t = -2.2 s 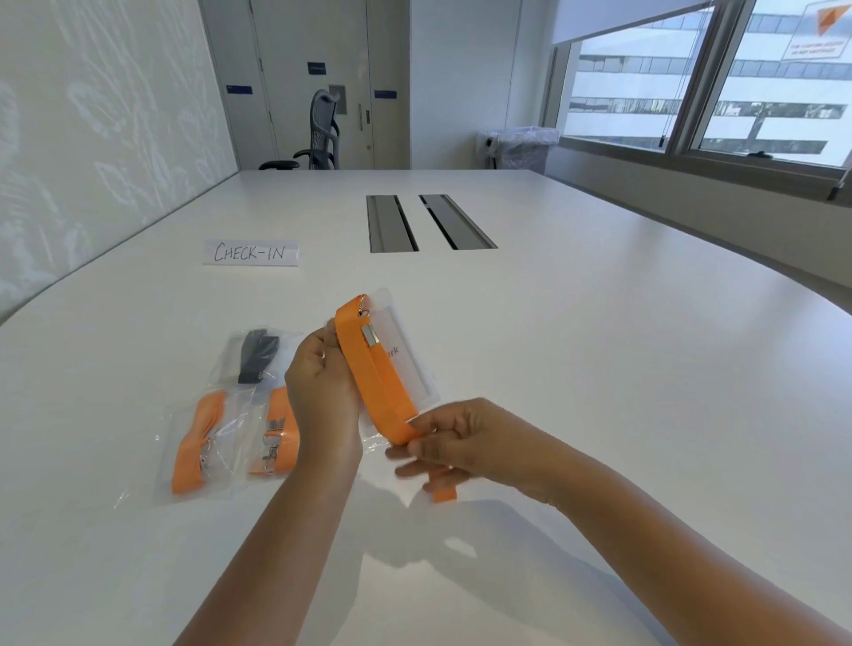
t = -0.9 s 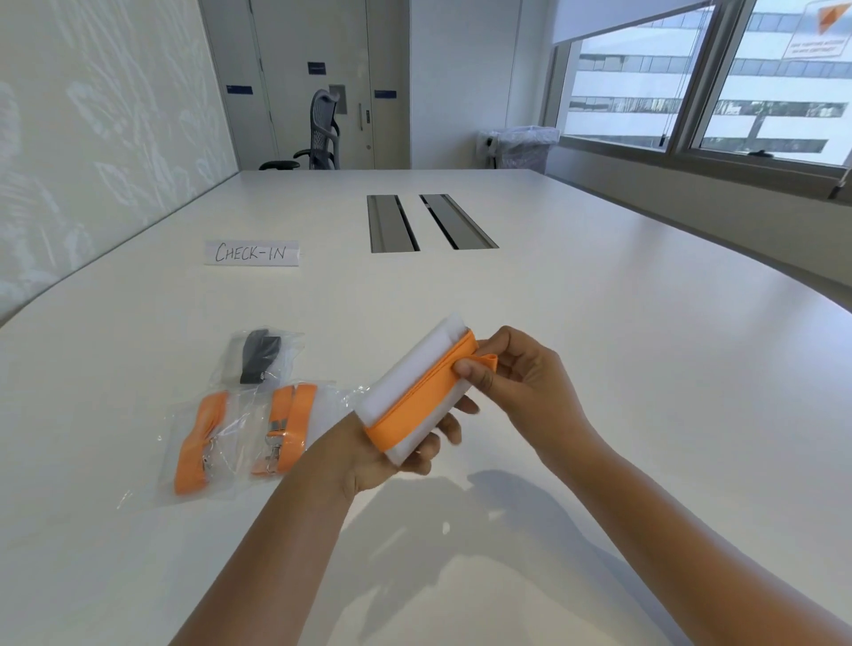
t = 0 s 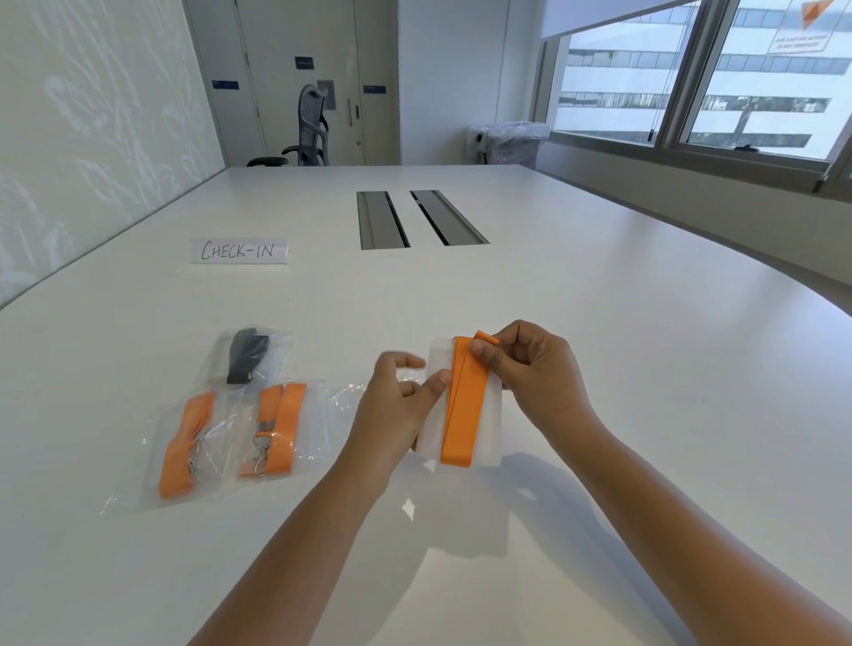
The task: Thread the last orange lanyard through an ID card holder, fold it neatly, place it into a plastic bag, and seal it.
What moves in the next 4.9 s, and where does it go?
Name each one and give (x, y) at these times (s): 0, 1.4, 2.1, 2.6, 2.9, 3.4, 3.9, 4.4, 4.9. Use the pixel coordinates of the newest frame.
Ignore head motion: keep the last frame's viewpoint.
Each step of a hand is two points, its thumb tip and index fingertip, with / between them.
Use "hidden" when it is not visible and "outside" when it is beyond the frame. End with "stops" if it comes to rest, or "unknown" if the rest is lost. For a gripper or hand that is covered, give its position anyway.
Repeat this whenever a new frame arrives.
orange lanyard with ID card holder: (462, 401) (472, 393) (461, 390) (457, 384) (454, 393) (454, 392) (470, 398) (474, 393) (448, 396)
left hand: (445, 365)/(426, 362) (441, 373)/(420, 348) (450, 369)/(438, 357) (454, 374)/(421, 365) (440, 375)/(418, 377) (442, 368)/(427, 376) (461, 388)/(449, 394) (451, 370)/(471, 354) (438, 363)/(447, 347)
right hand: (472, 340)/(489, 356) (494, 334)/(509, 353) (482, 346)/(496, 366) (470, 360)/(489, 379) (465, 367)/(485, 384) (467, 366)/(487, 381) (485, 353)/(500, 367) (482, 351)/(494, 361) (451, 375)/(445, 372)

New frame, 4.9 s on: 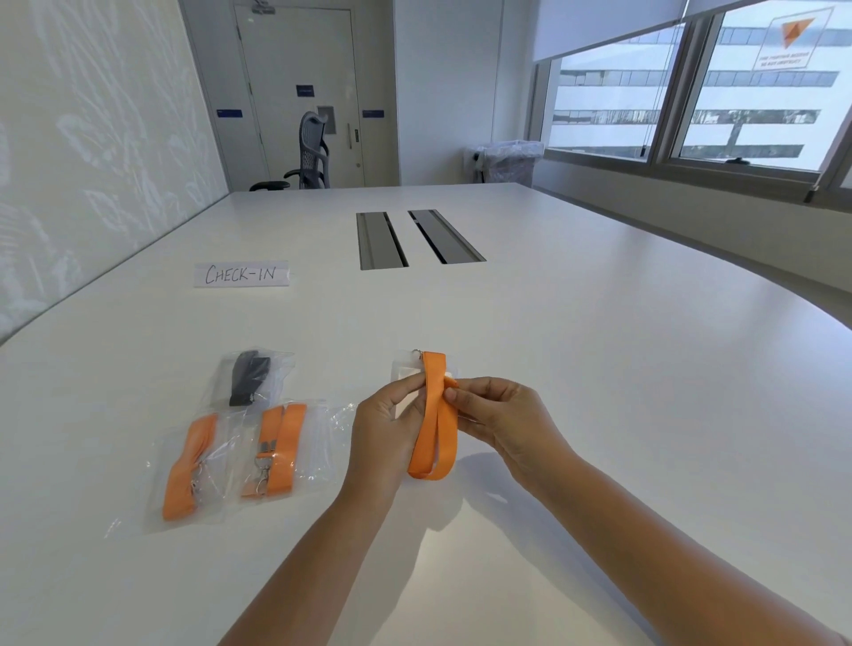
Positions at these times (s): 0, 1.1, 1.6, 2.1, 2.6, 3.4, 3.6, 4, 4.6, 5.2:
orange lanyard with ID card holder: (431, 416) (433, 429) (430, 435) (435, 442) (451, 433) (515, 408) (508, 384) stops
clear plastic bag: (343, 425) (343, 425) (343, 425) (343, 425) (343, 425) (343, 425) (411, 418) (443, 376) (460, 399) (445, 403)
left hand: (433, 381)/(441, 365) (412, 388)/(412, 386) (383, 374)/(382, 379) (388, 384)/(387, 393) (377, 367)/(373, 377) (425, 441)/(408, 396) (404, 425)/(404, 422) (409, 393)/(413, 392) (457, 413)/(440, 399) (469, 434)/(425, 352)
right hand: (447, 393)/(441, 390) (445, 387)/(452, 368) (438, 396)/(428, 368) (433, 398)/(433, 365) (450, 388)/(446, 363) (530, 373)/(526, 360) (517, 363)/(506, 350) (470, 382)/(457, 357) (457, 393)/(456, 388) (466, 379)/(452, 368)

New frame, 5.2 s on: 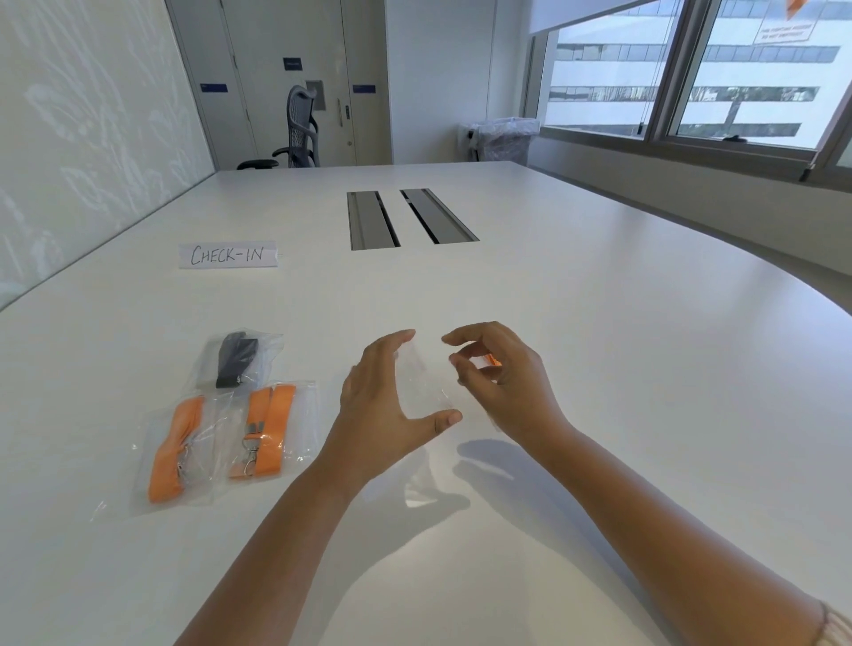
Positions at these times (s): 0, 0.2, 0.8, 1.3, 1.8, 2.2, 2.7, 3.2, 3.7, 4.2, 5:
orange lanyard with ID card holder: (493, 364) (493, 364) (493, 364) (493, 364) (493, 364) (493, 364) (493, 364) (493, 364) (472, 379) (408, 320) (386, 351)
clear plastic bag: (426, 380) (426, 384) (430, 398) (432, 411) (438, 396) (438, 401) (437, 397) (430, 390) (406, 376) (384, 361) (392, 371)
left hand: (459, 413)/(414, 332) (463, 421)/(415, 325) (473, 439)/(436, 333) (475, 453)/(453, 343) (482, 455)/(435, 322) (482, 448)/(444, 324) (468, 424)/(437, 324) (465, 417)/(417, 319) (442, 395)/(386, 313) (430, 383)/(360, 312) (430, 388)/(365, 319)
right hand: (455, 358)/(441, 348) (453, 373)/(426, 374) (436, 373)/(434, 344) (425, 392)/(423, 383) (454, 383)/(411, 367) (449, 394)/(412, 375) (448, 391)/(417, 380) (502, 334)/(490, 337) (498, 340)/(490, 337) (490, 304)/(492, 294) (441, 340)/(448, 331)

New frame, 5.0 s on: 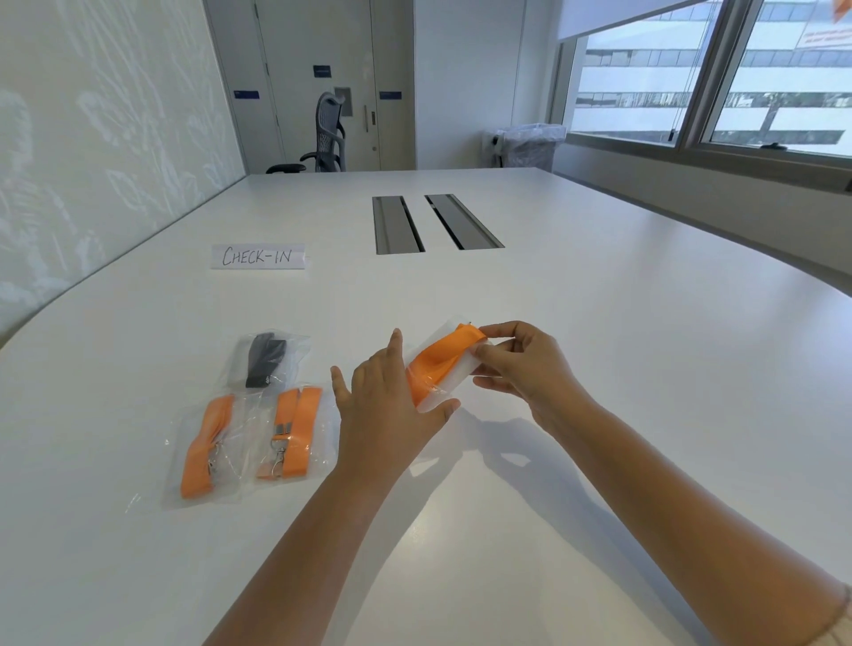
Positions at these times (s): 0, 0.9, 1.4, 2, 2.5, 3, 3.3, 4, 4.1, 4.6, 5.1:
orange lanyard with ID card holder: (443, 364) (427, 392) (409, 401) (447, 383) (428, 396) (418, 399) (421, 403) (422, 445) (423, 454) (428, 459) (416, 439)
clear plastic bag: (422, 378) (431, 396) (423, 401) (456, 384) (449, 398) (443, 402) (449, 408) (442, 448) (441, 457) (439, 462) (428, 442)
left hand: (458, 396)/(394, 324) (463, 403)/(418, 321) (464, 409)/(423, 323) (405, 345)/(416, 344) (405, 344)/(417, 352) (405, 343)/(416, 348) (431, 353)/(433, 359) (423, 366)/(431, 369) (428, 370)/(436, 372) (435, 372)/(434, 395) (406, 359)/(404, 394)
right hand: (470, 348)/(477, 339) (431, 396)/(432, 408) (425, 401)/(432, 417) (473, 331)/(473, 337) (444, 361)/(443, 320) (443, 363)/(439, 358) (447, 350)/(451, 361) (428, 368)/(439, 377) (430, 376)/(442, 396) (435, 384)/(447, 398) (452, 349)/(436, 374)

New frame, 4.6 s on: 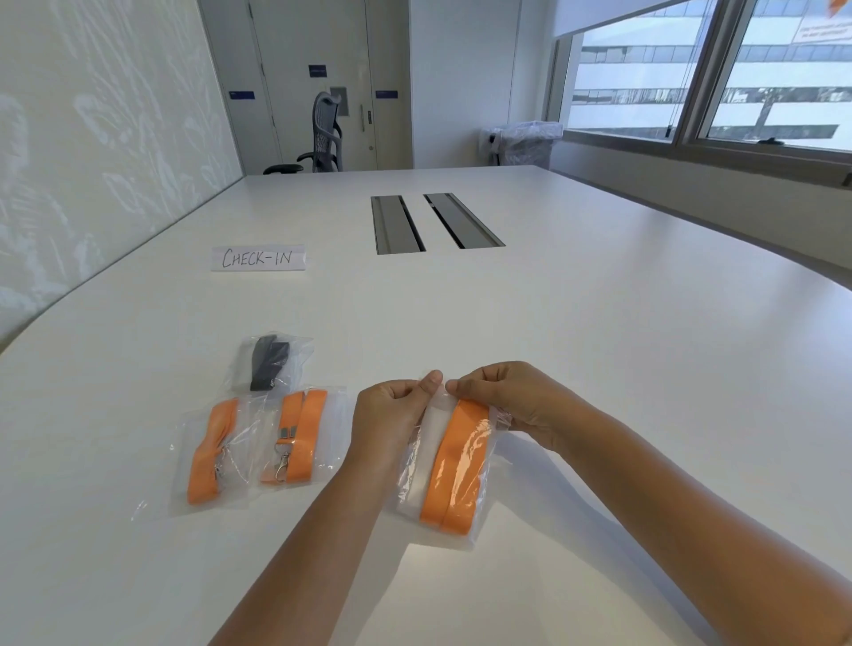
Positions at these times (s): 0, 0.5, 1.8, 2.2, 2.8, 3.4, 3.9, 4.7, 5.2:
orange lanyard with ID card holder: (450, 466) (439, 445) (426, 442) (429, 445) (429, 443) (430, 439) (446, 401) (452, 427) (450, 415)
clear plastic bag: (447, 464) (436, 443) (426, 440) (429, 444) (429, 442) (428, 437) (441, 399) (450, 428) (449, 415)
left hand: (442, 373)/(440, 396) (412, 360)/(411, 396) (396, 356)/(395, 395) (411, 358)/(402, 402) (404, 360)/(393, 403) (400, 356)/(382, 402) (378, 344)/(389, 361) (414, 359)/(408, 373) (428, 363)/(426, 384)
right hand: (442, 385)/(455, 400) (460, 349)/(442, 374) (441, 392)/(447, 398) (463, 396)/(470, 405) (470, 392)/(468, 393) (463, 375)/(463, 387) (440, 390)/(438, 366) (436, 411)/(432, 392) (440, 403)/(441, 395)

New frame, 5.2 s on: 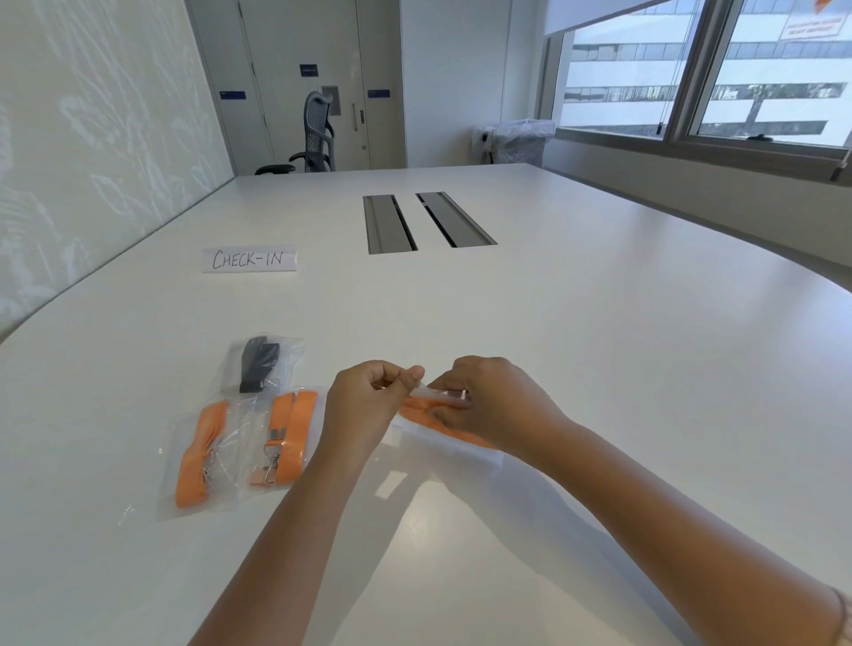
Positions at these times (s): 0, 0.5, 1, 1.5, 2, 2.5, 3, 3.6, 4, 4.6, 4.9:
orange lanyard with ID card holder: (439, 414) (427, 392) (433, 414) (440, 451) (451, 431) (451, 435) (450, 427) (450, 415) (420, 421) (375, 351) (335, 348)
clear plastic bag: (438, 414) (425, 391) (431, 414) (437, 453) (448, 434) (448, 438) (447, 430) (448, 418) (419, 423) (374, 351) (335, 348)
left hand: (416, 362)/(415, 383) (403, 360)/(405, 376) (402, 349)/(400, 367) (429, 360)/(417, 384) (418, 364)/(411, 375) (418, 370)/(416, 380) (420, 363)/(418, 384) (395, 358)/(401, 383) (372, 347)/(379, 372) (290, 347)/(298, 338) (297, 360)/(305, 349)
right hand: (429, 402)/(430, 394) (429, 390)/(422, 379) (420, 405)/(418, 389) (417, 369)/(413, 402) (432, 363)/(433, 375) (442, 358)/(437, 377) (451, 346)/(445, 368) (463, 340)/(455, 358) (432, 370)/(426, 388) (388, 323)/(392, 334) (344, 324)/(356, 337)

